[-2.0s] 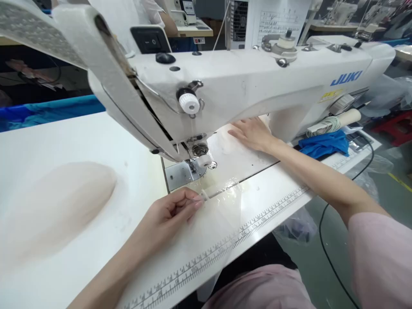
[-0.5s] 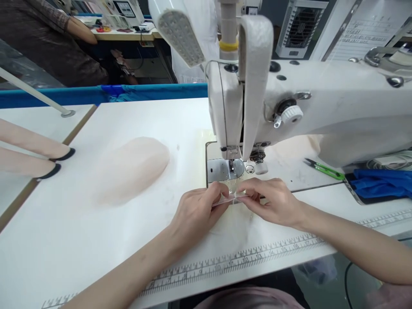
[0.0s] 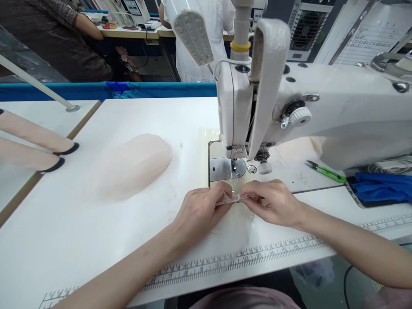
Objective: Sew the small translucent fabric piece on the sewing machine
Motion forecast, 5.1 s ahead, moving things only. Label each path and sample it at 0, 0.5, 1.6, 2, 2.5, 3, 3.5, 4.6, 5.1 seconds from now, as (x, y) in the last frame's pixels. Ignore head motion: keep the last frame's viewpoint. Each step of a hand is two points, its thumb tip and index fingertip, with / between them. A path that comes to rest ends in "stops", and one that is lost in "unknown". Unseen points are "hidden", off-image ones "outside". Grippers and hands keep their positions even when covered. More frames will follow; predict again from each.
small translucent fabric piece: (233, 200) (232, 202) (239, 193) (238, 188) (238, 187) (238, 186) (236, 182) (236, 187) (235, 175)
left hand: (231, 196)/(228, 199) (234, 198)/(232, 196) (233, 201)/(238, 195) (232, 196)/(241, 185) (231, 191)/(238, 181) (231, 189)/(240, 179) (231, 187)/(239, 177) (221, 183)/(228, 195) (235, 177)/(228, 186)
right hand: (246, 200)/(240, 199) (248, 200)/(241, 202) (239, 181)/(238, 185) (256, 168)/(257, 167) (245, 182)/(242, 174) (246, 181)/(243, 176) (245, 178)/(243, 170) (251, 181)/(243, 184) (251, 170)/(243, 170)

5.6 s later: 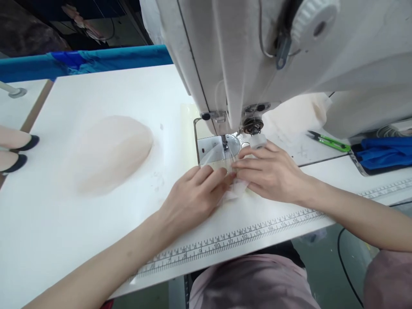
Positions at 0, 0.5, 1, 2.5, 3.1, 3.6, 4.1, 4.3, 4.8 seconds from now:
small translucent fabric piece: (230, 176) (229, 168) (229, 162) (227, 156) (226, 154) (225, 155) (225, 151) (224, 150) (222, 157)
left hand: (228, 187)/(231, 181) (224, 187)/(235, 173) (221, 171)/(232, 157) (219, 168)/(230, 157) (218, 170)/(230, 159) (216, 163)/(228, 152) (217, 163)/(224, 151) (224, 168)/(218, 142) (213, 166)/(218, 156)
right hand: (245, 170)/(242, 178) (243, 169)/(236, 174) (240, 155)/(235, 158) (240, 154)/(233, 158) (236, 163)/(231, 158) (236, 159)/(231, 154) (235, 160)/(231, 154) (241, 156)/(232, 154) (238, 166)/(231, 175)

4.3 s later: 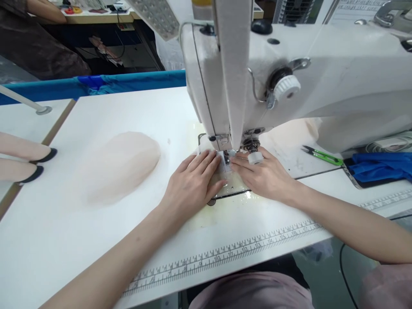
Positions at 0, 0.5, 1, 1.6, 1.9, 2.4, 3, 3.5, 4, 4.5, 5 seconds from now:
left hand: (225, 180)/(220, 156) (215, 178)/(220, 169) (218, 178)/(228, 168) (228, 187)/(232, 169) (228, 187)/(232, 168) (231, 205)/(236, 182) (224, 193)/(232, 179) (224, 194)/(230, 179) (222, 190)/(232, 177) (221, 185)/(231, 173) (223, 187)/(228, 171)
right hand: (241, 169)/(233, 167) (238, 178)/(232, 187) (240, 178)/(228, 180) (241, 166)/(238, 167) (242, 167)/(234, 163) (246, 177)/(233, 175) (240, 182)/(236, 185) (240, 183)/(236, 185) (239, 179)/(233, 180) (240, 178)/(233, 177) (239, 178)/(231, 176)

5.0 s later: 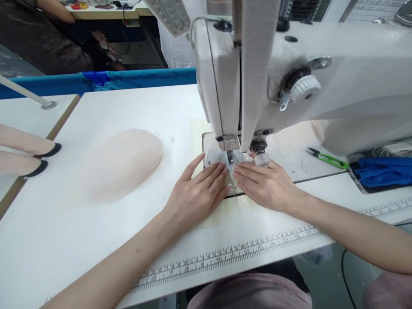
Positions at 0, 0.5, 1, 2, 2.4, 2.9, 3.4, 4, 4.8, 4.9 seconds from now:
small translucent fabric piece: (229, 163) (227, 161) (227, 161) (227, 186) (226, 186) (226, 188) (224, 190) (222, 198) stops
left hand: (227, 187)/(232, 171) (229, 186)/(230, 169) (229, 180)/(230, 162) (216, 182)/(214, 185) (216, 179)/(213, 186) (208, 187)/(216, 176) (231, 194)/(218, 194) (223, 192)/(206, 210) (227, 193)/(207, 210) (227, 193)/(207, 210)
right hand: (243, 179)/(234, 176) (239, 175)/(234, 171) (240, 172)/(237, 164) (234, 187)/(236, 179) (239, 196)/(238, 198) (241, 194)/(238, 183) (238, 189)/(239, 189) (241, 192)/(235, 192) (240, 194)/(236, 196) (240, 195)/(235, 196)

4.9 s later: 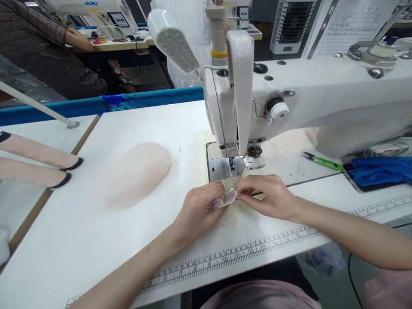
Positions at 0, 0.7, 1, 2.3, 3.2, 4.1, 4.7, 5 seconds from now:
small translucent fabric piece: (226, 200) (229, 206) (229, 203) (234, 179) (234, 173) (230, 176) (228, 183) (230, 176)
left hand: (230, 195)/(213, 210) (235, 202)/(240, 195) (235, 200)/(235, 208) (232, 194)/(239, 181) (230, 190)/(240, 174) (238, 208)/(233, 199) (213, 183)/(222, 189) (235, 183)/(236, 174)
right hand: (242, 195)/(237, 197) (247, 204)/(243, 212) (242, 199)/(243, 204) (250, 179)/(242, 178) (249, 177)/(239, 173) (248, 182)/(236, 185) (238, 188)/(236, 187) (243, 173)/(237, 174)

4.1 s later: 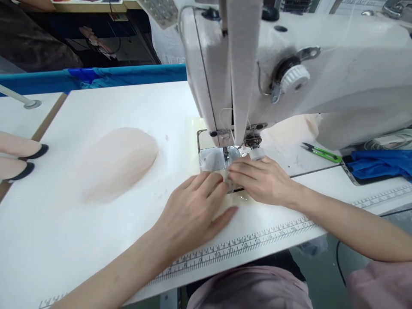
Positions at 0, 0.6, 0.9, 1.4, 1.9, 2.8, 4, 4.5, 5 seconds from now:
left hand: (232, 203)/(227, 193) (204, 176)/(214, 182) (229, 175)/(231, 166) (226, 175)/(227, 180) (224, 191)/(234, 181) (221, 175)/(233, 165) (220, 180)/(233, 169) (220, 176)/(233, 166) (231, 189)/(223, 157)
right hand: (243, 174)/(231, 177) (233, 181)/(231, 180) (238, 165)/(232, 166) (236, 168)/(233, 170) (242, 177)/(239, 183) (243, 163)/(235, 170) (245, 166)/(231, 164) (247, 164)/(233, 162) (245, 164)/(234, 162)

